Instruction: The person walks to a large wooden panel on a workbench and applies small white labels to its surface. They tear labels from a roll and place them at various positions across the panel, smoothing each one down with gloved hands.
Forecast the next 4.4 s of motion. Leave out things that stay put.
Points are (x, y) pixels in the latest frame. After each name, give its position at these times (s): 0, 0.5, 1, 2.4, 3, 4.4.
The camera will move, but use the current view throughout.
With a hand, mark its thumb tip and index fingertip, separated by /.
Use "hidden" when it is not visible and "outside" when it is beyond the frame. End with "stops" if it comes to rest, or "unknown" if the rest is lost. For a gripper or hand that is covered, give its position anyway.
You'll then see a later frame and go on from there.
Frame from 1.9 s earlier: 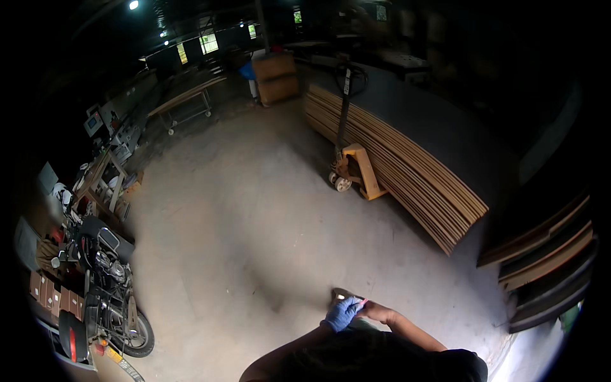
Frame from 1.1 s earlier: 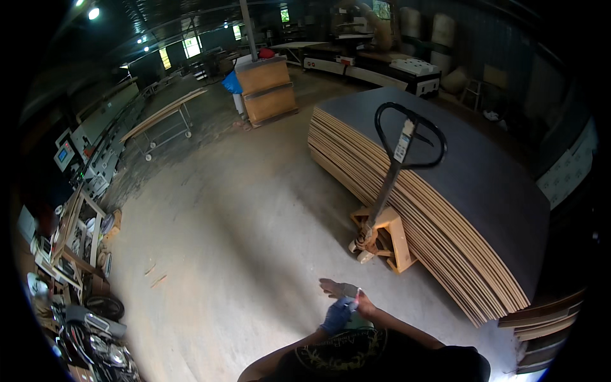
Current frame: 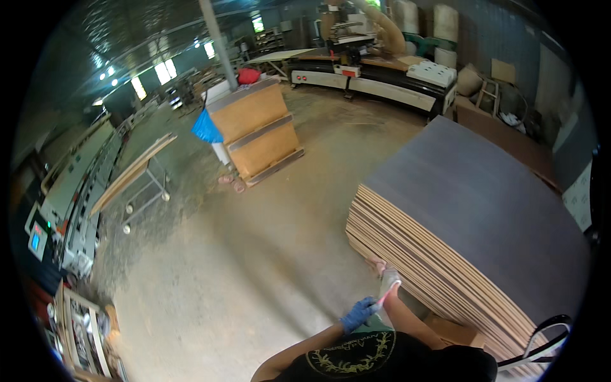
left hand: (378, 305)/(378, 303) (337, 188)/(340, 193) (325, 135)/(329, 141) (294, 102)/(293, 104) (281, 93)/(280, 95) (260, 79)/(260, 79)
right hand: (381, 262)/(372, 260) (327, 187)/(328, 188) (328, 134)/(336, 132) (336, 97)/(338, 99) (317, 88)/(320, 90) (284, 73)/(286, 74)

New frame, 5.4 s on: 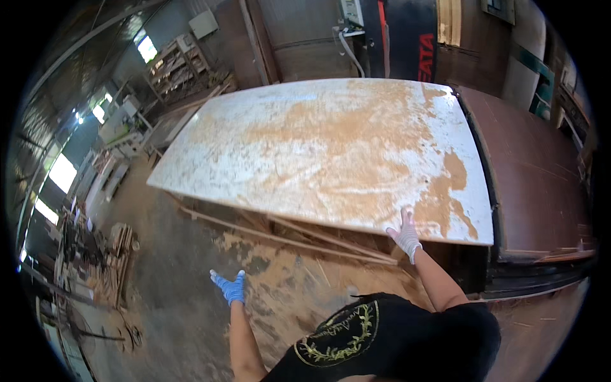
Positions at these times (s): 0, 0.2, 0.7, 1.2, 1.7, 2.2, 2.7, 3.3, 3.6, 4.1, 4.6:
long white strip of printed labels: hidden (249, 90) (249, 90) (287, 76) (291, 79) (308, 62) (401, 153) (465, 306) (477, 322) (481, 249) (432, 148)
left hand: (242, 273)/(212, 270) (245, 213)/(221, 201) (286, 114)/(281, 104) (307, 101)/(306, 96) (314, 105)/(314, 103) (359, 89)/(369, 88) (455, 163)/(473, 162) (491, 302)/(498, 298) (502, 298)/(502, 298) (474, 128)/(477, 123) (352, 100)/(364, 110)
right hand: (389, 231)/(404, 210) (373, 206)/(382, 189) (359, 197)/(366, 189) (357, 198)/(366, 190) (355, 192)/(364, 187) (334, 113)/(365, 109) (417, 198)/(420, 185) (525, 311)/(529, 296) (517, 326)/(518, 305) (425, 338)/(425, 332) (444, 253)/(442, 251)

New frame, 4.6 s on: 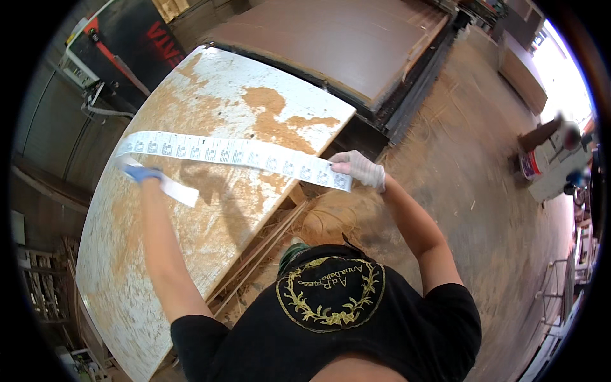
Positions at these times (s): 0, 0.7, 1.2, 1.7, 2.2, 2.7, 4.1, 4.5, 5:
long white strip of printed labels: (215, 151) (188, 168) (208, 168) (231, 152) (273, 102) (256, 82) (285, 63) (289, 64) (282, 70)
small white label: hidden hidden hidden hidden hidden (203, 87) (247, 64) (262, 68) (277, 34)
left hand: (132, 160)/(149, 152) (217, 162)/(217, 157) (168, 163)/(168, 158) (168, 152)/(166, 150) (244, 100)/(238, 97) (221, 86)/(217, 85) (260, 68)/(256, 67) (275, 75)/(269, 71) (268, 76)/(264, 74)
right hand: (333, 169)/(330, 168) (270, 176)/(264, 172) (332, 178)/(328, 176) (398, 165)/(398, 162) (270, 95)/(266, 89) (297, 105)/(295, 108) (273, 64)/(263, 62) (275, 62)/(270, 62) (278, 36)/(279, 36)

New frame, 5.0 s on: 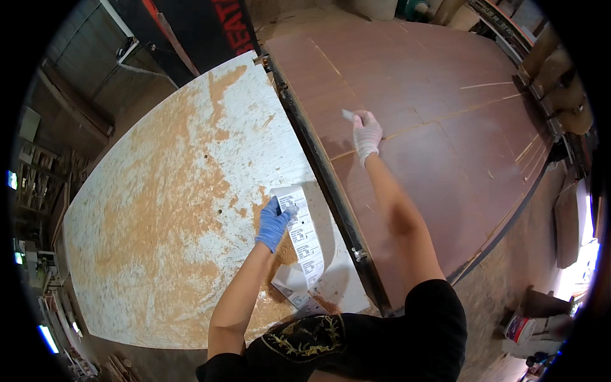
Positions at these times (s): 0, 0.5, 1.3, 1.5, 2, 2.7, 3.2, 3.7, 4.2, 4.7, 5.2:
long white strip of printed labels: (306, 246) (300, 234) (316, 223) (314, 221) (304, 225) (291, 280) (302, 291) (349, 234) (341, 227) (346, 228) (355, 226)
small white label: (348, 116) (347, 128) stops
small white label: (290, 200) (271, 190) (309, 180) (337, 147) (362, 131) (391, 114) stops
small white label: hidden hidden hidden hidden (291, 185) (273, 216) (286, 221) (364, 154) (402, 123) (426, 104) (426, 104)
left hand: (294, 208)/(292, 198) (279, 197)/(274, 187) (309, 200)/(308, 189) (310, 205)/(307, 193) (293, 198)/(285, 182) (275, 242)/(265, 214) (286, 247)/(279, 220) (349, 194)/(347, 178) (330, 197)/(328, 183) (335, 191)/(330, 177) (350, 204)/(347, 192)
right hand: (349, 122)/(351, 121) (325, 163)/(334, 147) (323, 176)/(318, 173) (350, 146)/(346, 146) (376, 125)/(387, 112) (299, 261)/(290, 231) (304, 267)/(299, 246) (383, 154)/(378, 150) (417, 109)/(422, 105) (366, 197)/(357, 180) (359, 195)/(352, 185)

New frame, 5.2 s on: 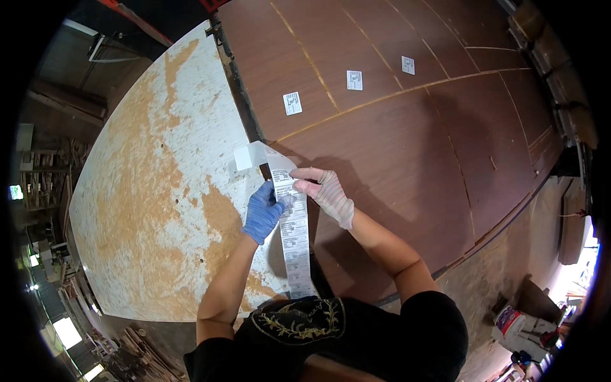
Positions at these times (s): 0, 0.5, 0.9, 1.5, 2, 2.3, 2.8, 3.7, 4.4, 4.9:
long white strip of printed labels: (294, 224) (296, 226) (286, 209) (268, 202) (270, 238) (247, 276) (263, 325) (420, 320) (463, 299) (492, 273)
small white label: (284, 177) (285, 182) (415, 50) (436, 54) (451, 58) stops
small white label: hidden hidden hidden hidden (246, 215) (209, 271) (240, 335) (505, 289) (548, 201) (537, 169)
left hand: (290, 199)/(288, 184) (291, 200)/(289, 186) (283, 210)/(281, 195) (272, 210)/(266, 199) (254, 220)/(250, 205) (227, 255)/(224, 236) (259, 321)/(253, 304) (425, 328)/(428, 311) (472, 304)/(467, 289) (498, 280)/(488, 268)
right hand: (299, 189)/(293, 176) (300, 183)/(295, 179) (429, 55)/(427, 55) (437, 58)/(451, 54) (328, 215)/(323, 195) (252, 275)/(244, 252) (266, 323)/(262, 311) (504, 284)/(505, 280) (546, 199)/(552, 194) (535, 166)/(540, 158)

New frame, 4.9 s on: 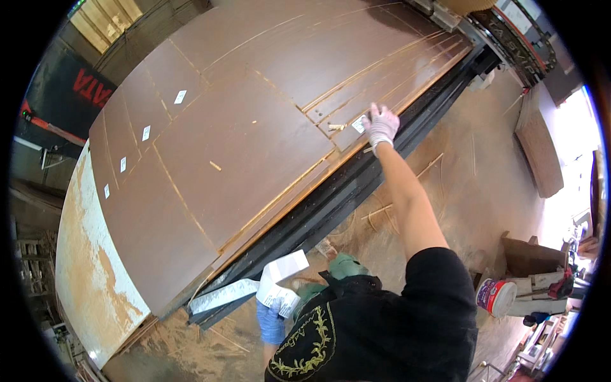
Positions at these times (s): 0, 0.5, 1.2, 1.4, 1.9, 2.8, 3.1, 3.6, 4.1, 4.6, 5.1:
long white strip of printed labels: (270, 291) (248, 312) (218, 332) (220, 337) (245, 330) (315, 224) (309, 222) (306, 208) (313, 206) (303, 231) (331, 212)
small white label: hidden hidden hidden hidden (231, 346) (364, 105) (363, 106) (381, 109) (381, 109) hidden hidden
small white label: hidden hidden hidden hidden hidden hidden hidden (296, 193) (298, 185) (339, 99) hidden
left hand: (280, 301)/(269, 286) (251, 320)/(240, 309) (220, 337)/(208, 324) (225, 342)/(211, 328) (257, 333)/(241, 317) (317, 230)/(305, 216) (312, 227)/(298, 212) (313, 209)/(294, 192) (315, 214)/(298, 195) (299, 239)/(286, 225) (329, 224)/(308, 211)
right hand: (365, 122)/(372, 107) (291, 201)/(283, 190) (410, 279)/(412, 268) (289, 320)/(284, 313) (248, 327)/(238, 318) (365, 105)/(367, 100) (363, 105)/(364, 93) (329, 203)/(309, 187) (317, 184)/(312, 182) (345, 104)/(341, 97) (360, 103)/(363, 78)

